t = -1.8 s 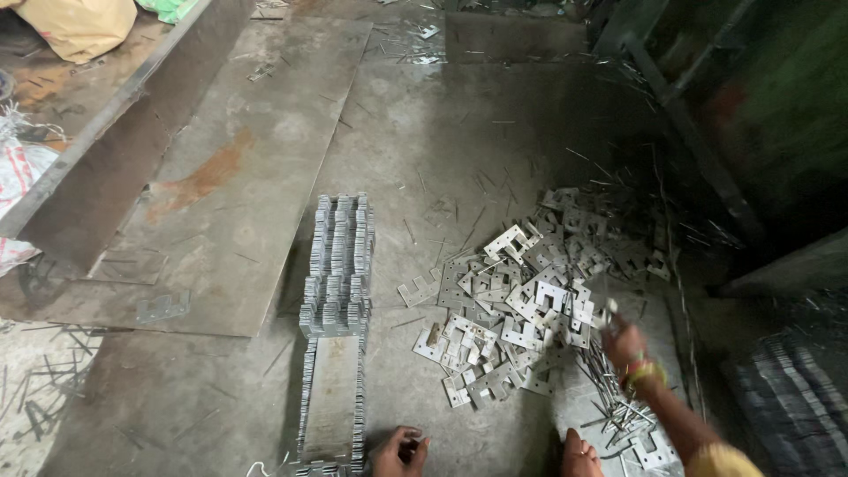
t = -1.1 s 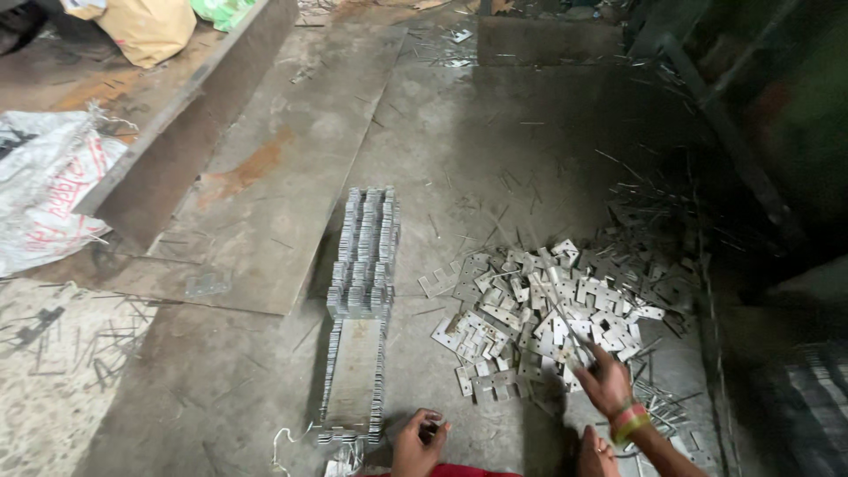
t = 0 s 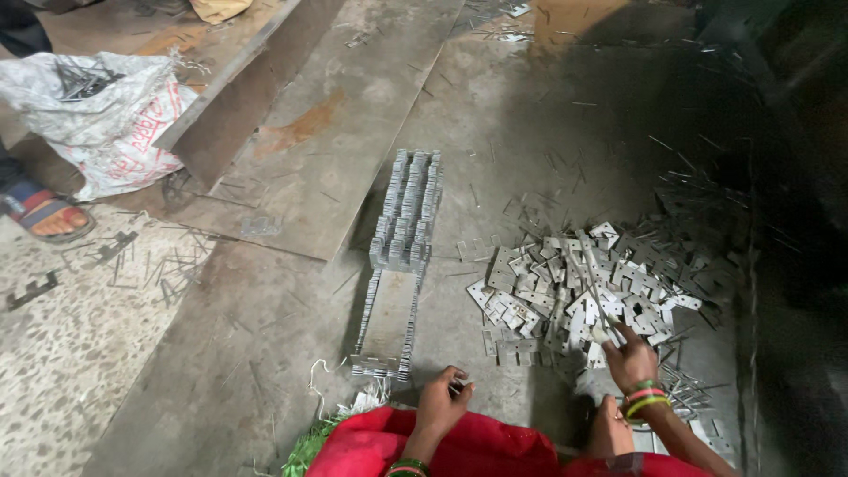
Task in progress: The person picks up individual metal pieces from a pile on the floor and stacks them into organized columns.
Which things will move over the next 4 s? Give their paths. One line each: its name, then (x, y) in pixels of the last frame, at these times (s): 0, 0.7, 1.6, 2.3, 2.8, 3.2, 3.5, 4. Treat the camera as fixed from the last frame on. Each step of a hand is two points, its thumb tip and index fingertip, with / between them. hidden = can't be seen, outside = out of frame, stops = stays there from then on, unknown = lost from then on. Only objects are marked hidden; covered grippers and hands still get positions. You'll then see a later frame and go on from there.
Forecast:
long thin metal rods: (598, 299) (595, 357) (732, 424) (693, 411) (749, 409) (726, 437) stops
left hand: (472, 386)/(464, 379) (480, 403)/(475, 395) outside outside outside/(523, 460) (527, 445)/(517, 388) (576, 380)/(566, 340) (603, 281)/(591, 267)
right hand: (604, 346)/(617, 326) (609, 382)/(614, 355) (677, 395)/(684, 372) (657, 417)/(662, 407) (696, 435)/(724, 410) (722, 403)/(724, 369) (678, 362)/(683, 320) (664, 324)/(664, 304)

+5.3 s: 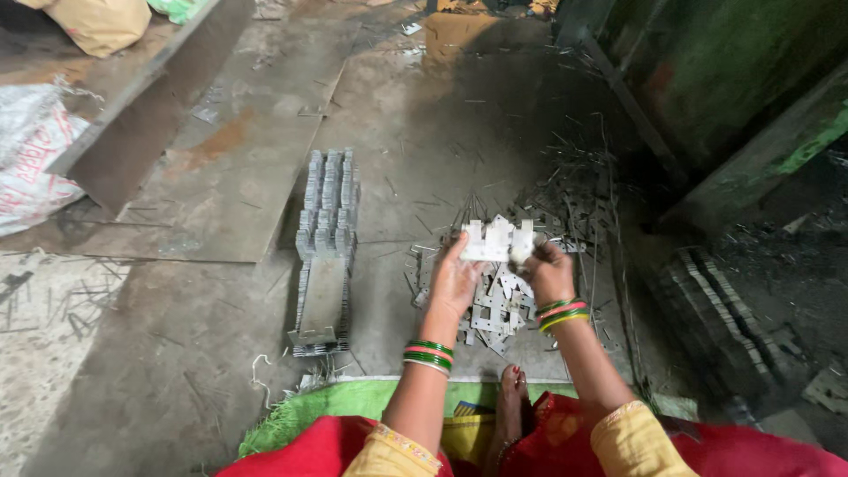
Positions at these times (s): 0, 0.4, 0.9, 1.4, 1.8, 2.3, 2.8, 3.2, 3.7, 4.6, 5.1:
bunch of notched metal plates: (488, 241) (484, 260) (463, 294) (464, 301) (456, 305) (454, 301) (437, 311) (436, 317) (436, 322) (438, 326) (431, 331)
left hand: (465, 234)/(476, 227) (492, 276)/(483, 256) (465, 293)/(447, 276) (468, 286)/(449, 280) (460, 292)/(447, 284) (452, 282)/(465, 282) (424, 284)/(443, 287) (420, 290)/(435, 289) (412, 294)/(441, 304) (398, 295)/(419, 304) (403, 296)/(436, 302)
right hand: (524, 260)/(525, 239) (516, 251)/(508, 229) (558, 284)/(551, 265) (555, 277)/(533, 256) (548, 270)/(540, 272) (496, 301)/(489, 283) (494, 319)/(492, 293) (496, 320)/(495, 292) (459, 316)/(457, 291) (494, 335)/(499, 328) (514, 349)/(481, 333)

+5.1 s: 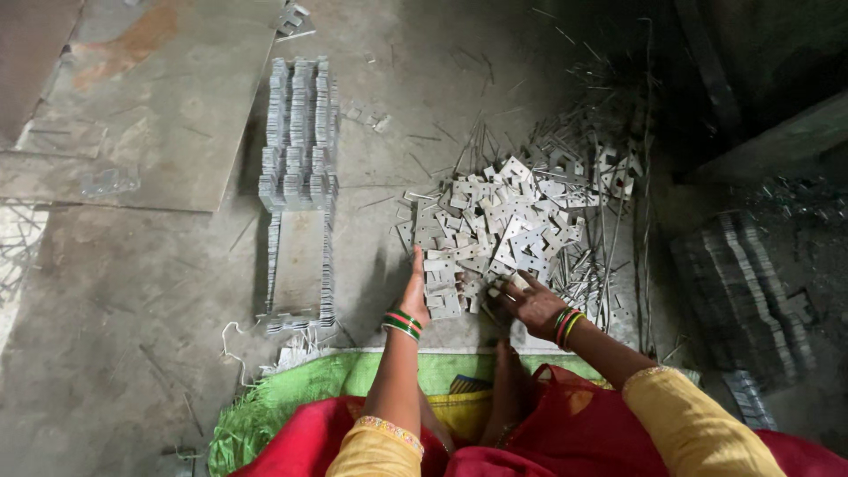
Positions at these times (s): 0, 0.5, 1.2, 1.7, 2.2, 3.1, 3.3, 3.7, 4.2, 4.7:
bunch of notched metal plates: (441, 286) (456, 288) (461, 268) (459, 268) (455, 258) (459, 258) stops
E-shaped metal plate: hidden hidden hidden hidden hidden (498, 216) (480, 231) hidden hidden hidden
left hand: (413, 248)/(446, 256) (439, 249)/(464, 266) (441, 232)/(472, 239) (443, 230)/(471, 242) (425, 226)/(447, 234) (443, 230)/(466, 235) (436, 227)/(464, 231) (430, 227)/(461, 232) (436, 230)/(460, 239) (443, 231)/(468, 238)
right hand: (526, 308)/(492, 290) (513, 273)/(490, 276) (546, 234)/(569, 231) (513, 231)/(513, 220) (540, 242)/(527, 221) (522, 227)/(517, 217) (505, 233)/(503, 218) (531, 231)/(509, 227) (522, 246)/(517, 238) (520, 281)/(531, 256)

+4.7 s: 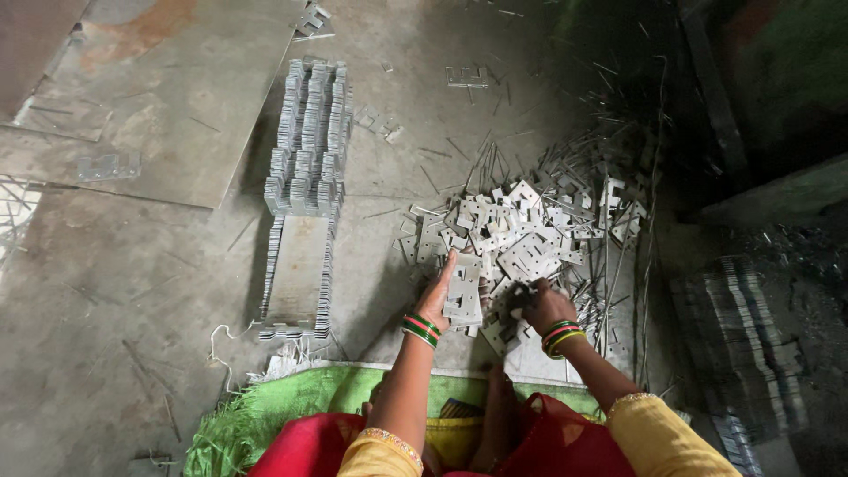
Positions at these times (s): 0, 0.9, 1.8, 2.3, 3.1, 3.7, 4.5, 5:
E-shaped metal plate: hidden hidden hidden hidden hidden hidden (519, 313) (518, 282)
left hand: (451, 253)/(475, 262) (440, 251)/(474, 268) (456, 254)/(482, 266) (455, 255)/(482, 268) (472, 268)/(482, 273) (475, 264)/(485, 266) (463, 258)/(488, 266) (466, 263)/(479, 267)
right hand: (521, 309)/(534, 285) (532, 265)/(536, 259) (547, 271)/(526, 251) (548, 294)/(526, 266) (527, 301)/(521, 278) (574, 283)/(565, 267) (533, 326)/(540, 298) (542, 279)/(538, 253)

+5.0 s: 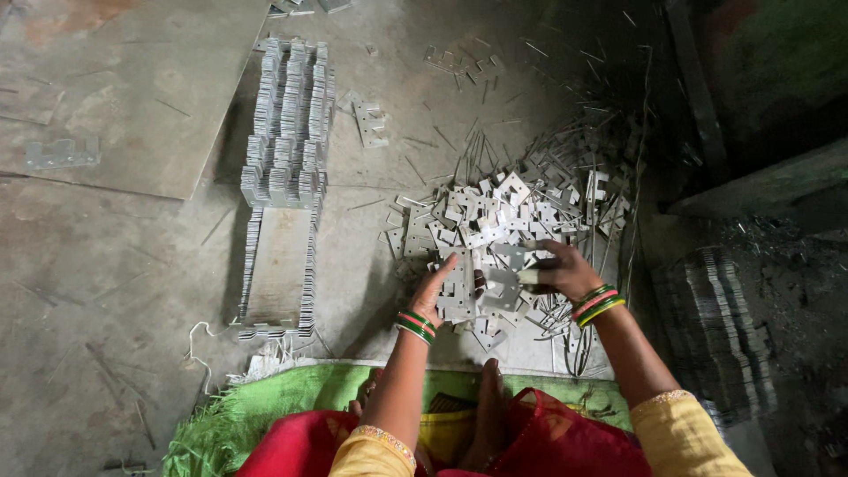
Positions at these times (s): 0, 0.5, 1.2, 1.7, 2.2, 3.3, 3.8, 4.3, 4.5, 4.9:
bunch of notched metal plates: (454, 285) (459, 289) (455, 299) (434, 284) (428, 275) (408, 279) (414, 279) stops
left hand: (453, 258)/(466, 262) (459, 263)/(469, 270) (455, 270)/(469, 270) (430, 251)/(444, 254) (425, 253)/(433, 252) (396, 252)/(410, 253) (407, 255)/(418, 254) stops
right hand: (530, 274)/(525, 247) (517, 274)/(520, 249) (507, 262)/(493, 236) (493, 285)/(488, 256) (518, 248)/(514, 230) (500, 273)/(493, 257) (514, 253)/(503, 221) (477, 274)/(504, 256) (482, 274)/(506, 257) (469, 253)/(469, 239)

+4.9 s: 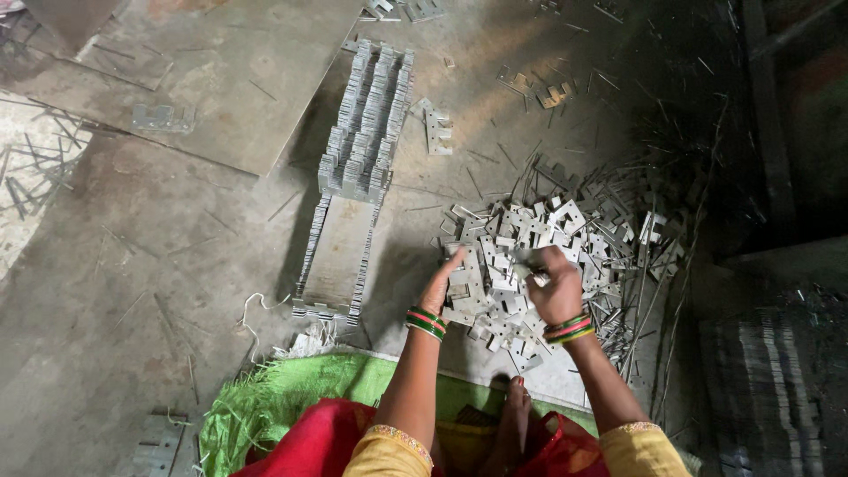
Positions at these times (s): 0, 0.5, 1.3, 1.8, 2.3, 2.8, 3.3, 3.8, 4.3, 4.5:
bunch of notched metal plates: (464, 284) (455, 286) (454, 274) (454, 277) (452, 278) (454, 273) (449, 212) (360, 220) (344, 191) (349, 199)
left hand: (458, 257)/(471, 258) (456, 260)/(467, 265) (457, 256)/(467, 259) (452, 255)/(463, 256) (452, 256)/(466, 258) (446, 248)/(463, 251) (443, 227)/(437, 199) (343, 240)/(355, 205) (340, 213)/(279, 140) (344, 224)/(307, 150)
right hand: (523, 271)/(525, 256) (535, 244)/(535, 220) (495, 277)/(517, 253) (499, 290)/(518, 267) (520, 292)/(532, 276) (504, 264)/(510, 242) (469, 243)/(493, 198) (367, 241)/(373, 204) (363, 220)/(401, 186) (349, 229)/(389, 184)

